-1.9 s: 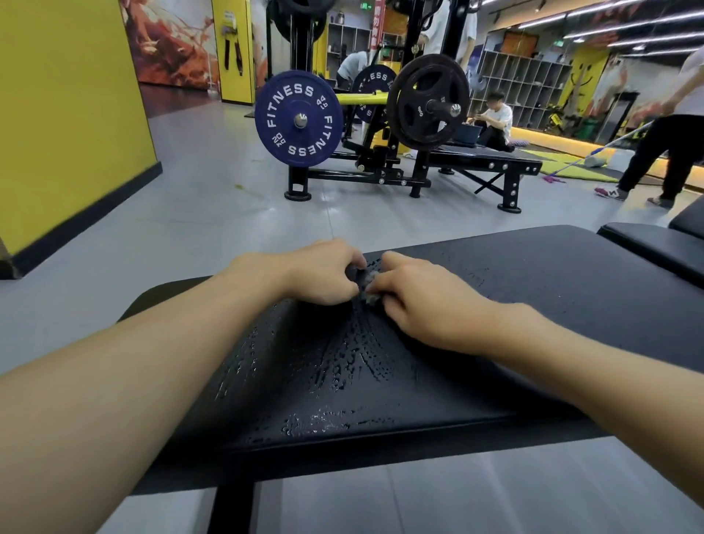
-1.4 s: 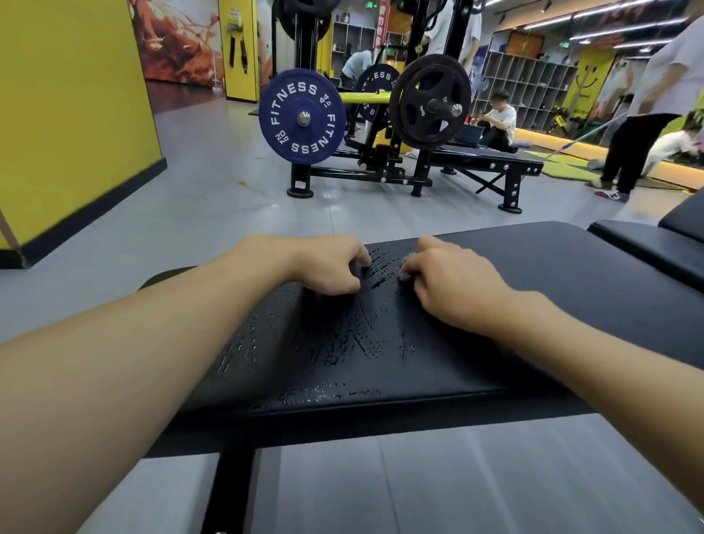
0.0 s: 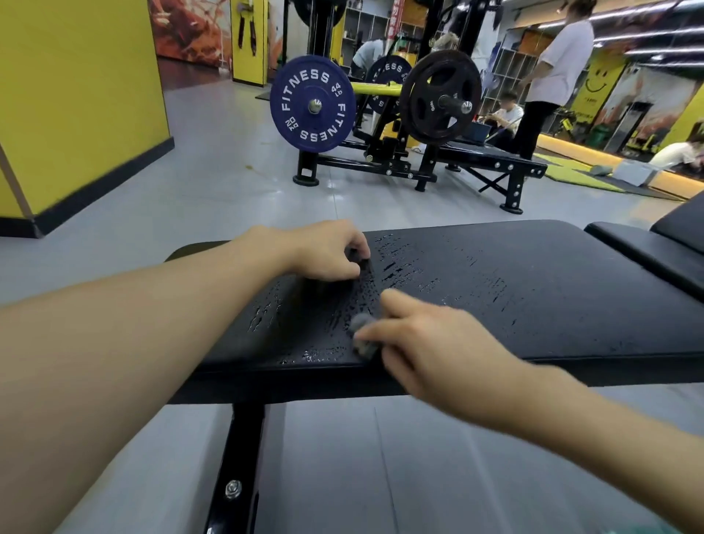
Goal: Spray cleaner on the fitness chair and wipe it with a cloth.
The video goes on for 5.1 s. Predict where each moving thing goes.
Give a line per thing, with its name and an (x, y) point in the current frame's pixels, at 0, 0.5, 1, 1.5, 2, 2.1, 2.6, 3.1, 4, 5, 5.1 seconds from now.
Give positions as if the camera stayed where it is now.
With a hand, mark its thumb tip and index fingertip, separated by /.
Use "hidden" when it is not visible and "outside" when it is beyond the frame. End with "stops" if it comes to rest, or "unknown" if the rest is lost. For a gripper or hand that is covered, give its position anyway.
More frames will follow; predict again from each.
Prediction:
small gray scrubbing cloth: (364, 334) (350, 305) (391, 261) (341, 269) (379, 241) (338, 249) (366, 232) (314, 246) (302, 286) (292, 325) (317, 296)
left hand: (353, 265)/(368, 256) (339, 259)/(357, 254) (339, 266)/(352, 253) (333, 258)/(343, 253) (327, 251)/(337, 247) (323, 249)/(333, 245) (312, 250)/(318, 244) (295, 250)/(314, 235) (286, 257)/(317, 249) (275, 259)/(308, 252) (270, 260)/(298, 252)
right hand: (381, 339)/(355, 346) (355, 317)/(333, 322) (394, 260)/(378, 265) (346, 278)/(328, 283) (384, 237)/(374, 243) (349, 258)/(337, 264) (374, 227)/(361, 231) (331, 251)/(313, 255) (308, 299)/(287, 306) (305, 324)/(278, 328) (322, 300)/(307, 305)

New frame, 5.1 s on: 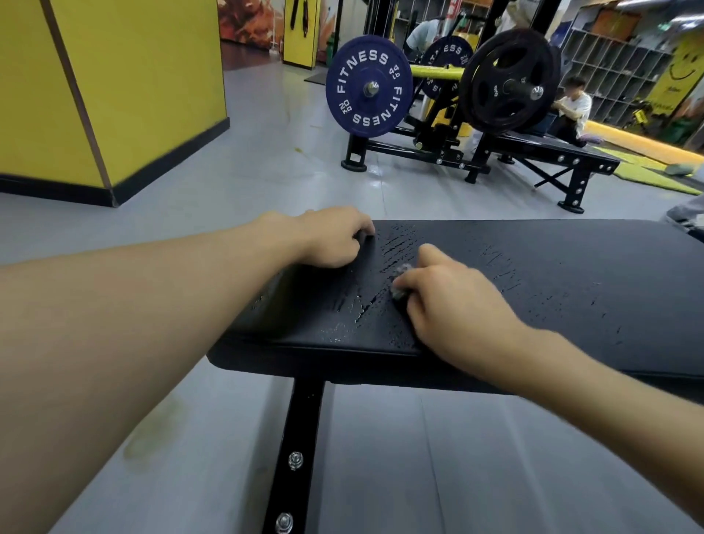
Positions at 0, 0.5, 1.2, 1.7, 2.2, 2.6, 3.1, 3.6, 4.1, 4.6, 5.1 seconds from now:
small gray scrubbing cloth: (400, 282) (367, 280) (398, 235) (362, 239) (350, 225) (321, 232) (340, 232) (312, 264) (298, 286) (302, 271) (277, 262)
left hand: (345, 242)/(369, 236) (322, 236)/(356, 227) (326, 229)/(351, 227) (321, 228)/(341, 225) (307, 227)/(323, 221) (303, 228)/(310, 220) (294, 229)/(311, 224) (294, 235)/(308, 221) (287, 236)/(295, 222) (268, 228)/(292, 228) (259, 178)/(276, 209)
right hand: (407, 287)/(387, 290) (385, 283)/(361, 292) (407, 234)/(390, 238) (373, 238)/(354, 241) (354, 225)/(346, 228) (335, 235)/(315, 239) (346, 233)/(334, 237) (331, 266)/(304, 270) (308, 297)/(278, 298) (320, 270)/(293, 279) (285, 271)/(265, 278)

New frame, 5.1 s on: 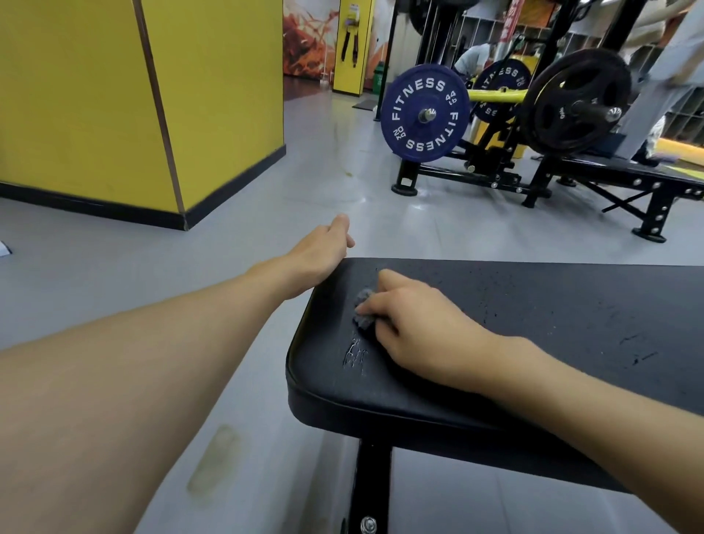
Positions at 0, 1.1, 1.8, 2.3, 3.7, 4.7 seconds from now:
small gray scrubbing cloth: (364, 309) (361, 277) (343, 314) (334, 265) (449, 258) (601, 384)
left hand: (341, 217)/(353, 246) (332, 213)/(352, 248) (310, 216)/(338, 245) (309, 215)/(336, 242) (426, 216)/(440, 255) (569, 224)/(569, 268)
right hand: (373, 320)/(350, 325) (372, 280)/(352, 285) (357, 321)/(328, 327) (341, 264)/(329, 268) (475, 263)/(444, 260) (659, 396)/(590, 390)

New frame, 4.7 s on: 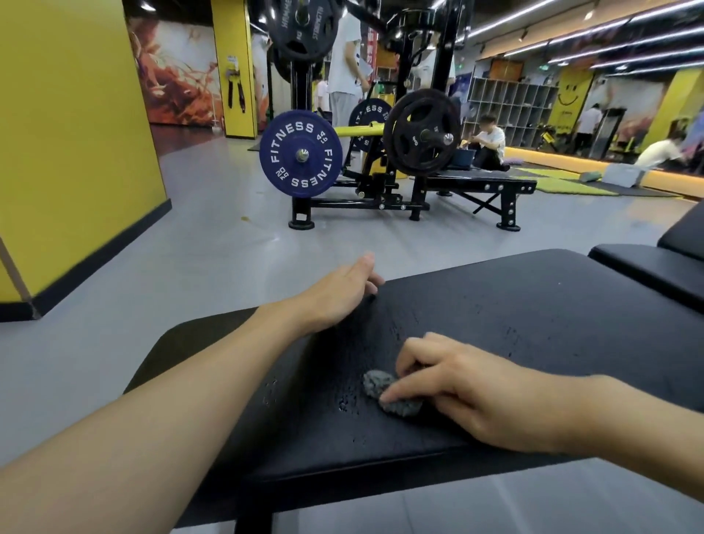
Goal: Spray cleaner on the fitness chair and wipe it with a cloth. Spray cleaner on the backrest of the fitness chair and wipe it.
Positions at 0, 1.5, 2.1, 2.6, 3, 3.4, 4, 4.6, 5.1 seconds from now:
small gray scrubbing cloth: (391, 392) (568, 319) (670, 322) outside outside outside outside outside outside
left hand: (368, 251)/(385, 286) (554, 232)/(546, 259) (676, 258)/(656, 294) outside outside outside outside outside outside
right hand: (432, 390)/(382, 401) (606, 319)/(556, 321) outside/(655, 324) outside outside outside outside outside outside

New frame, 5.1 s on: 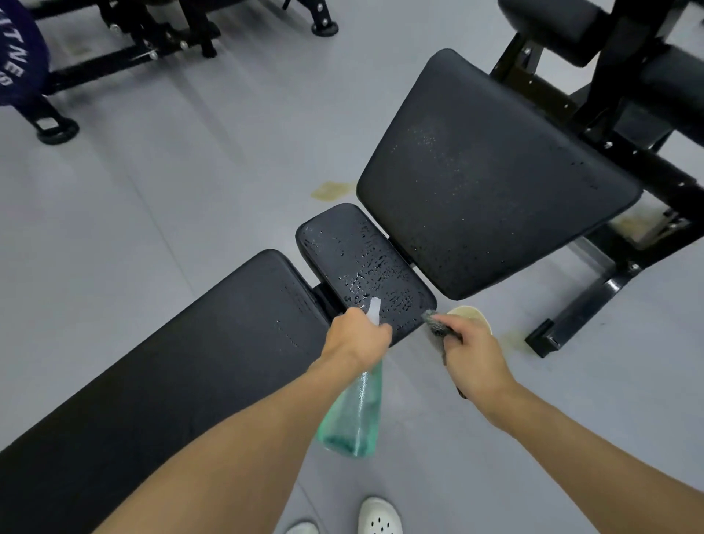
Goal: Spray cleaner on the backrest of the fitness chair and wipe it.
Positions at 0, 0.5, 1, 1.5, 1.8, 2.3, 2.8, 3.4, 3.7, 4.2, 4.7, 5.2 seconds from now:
small gray scrubbing cloth: (438, 326) (465, 368) (455, 341) (451, 330) (471, 305) (377, 231) (345, 201) (335, 220) (340, 214) (337, 228) (326, 215) (315, 225)
teal spray bottle with white nozzle: (355, 399) (399, 421) (420, 368) (406, 360) (406, 351) stops
left hand: (377, 324)/(370, 331) (432, 389)/(413, 365) (435, 364)/(429, 346) (417, 355)/(407, 325) (450, 351)/(462, 338) (325, 248)/(326, 230) (327, 282)/(320, 216) (326, 283)/(312, 239) (328, 282)/(311, 238) (329, 282)/(310, 234) (328, 281)/(309, 234) (328, 282)/(304, 221)
right hand: (454, 333)/(431, 313) (479, 379)/(460, 353) (462, 351)/(448, 333) (458, 342)/(445, 321) (479, 314)/(465, 297) (383, 234)/(368, 227) (351, 200)/(342, 198) (342, 218)/(332, 219) (349, 218)/(336, 219) (350, 228)/(334, 234) (338, 214)/(323, 218) (329, 225)/(313, 230)

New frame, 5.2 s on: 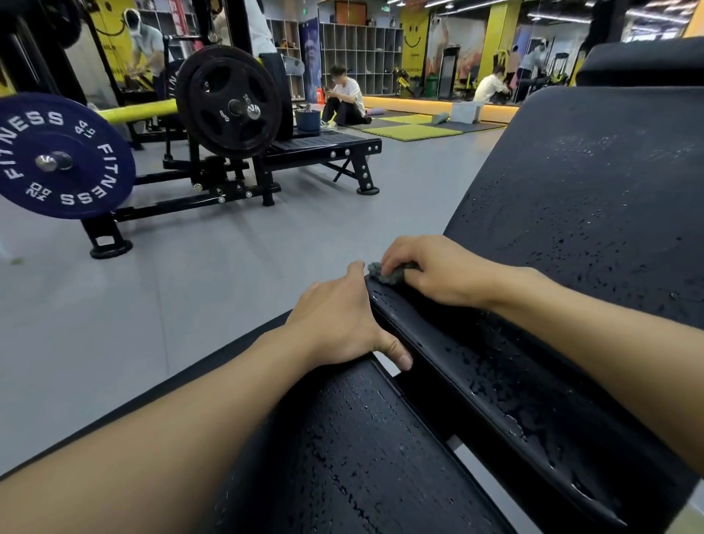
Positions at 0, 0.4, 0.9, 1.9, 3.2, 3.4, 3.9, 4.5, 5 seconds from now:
small gray scrubbing cloth: (387, 273) (390, 295) (402, 296) (438, 300) (477, 289) (477, 278) (470, 295) (432, 296) (440, 336)
left hand: (416, 366)/(369, 269) (417, 367)/(366, 260) (416, 368)/(382, 268) (417, 369)/(406, 276) (413, 370)/(415, 284) (435, 389)/(412, 281) (438, 386)/(413, 279) (441, 385)/(413, 278) (440, 387)/(406, 275)
right hand: (411, 272)/(383, 281) (412, 293)/(384, 303) (422, 290)/(394, 299) (463, 299)/(431, 307) (496, 295)/(462, 298) (494, 280)/(464, 285) (488, 303)/(461, 306) (460, 297)/(422, 305) (473, 337)/(434, 347)

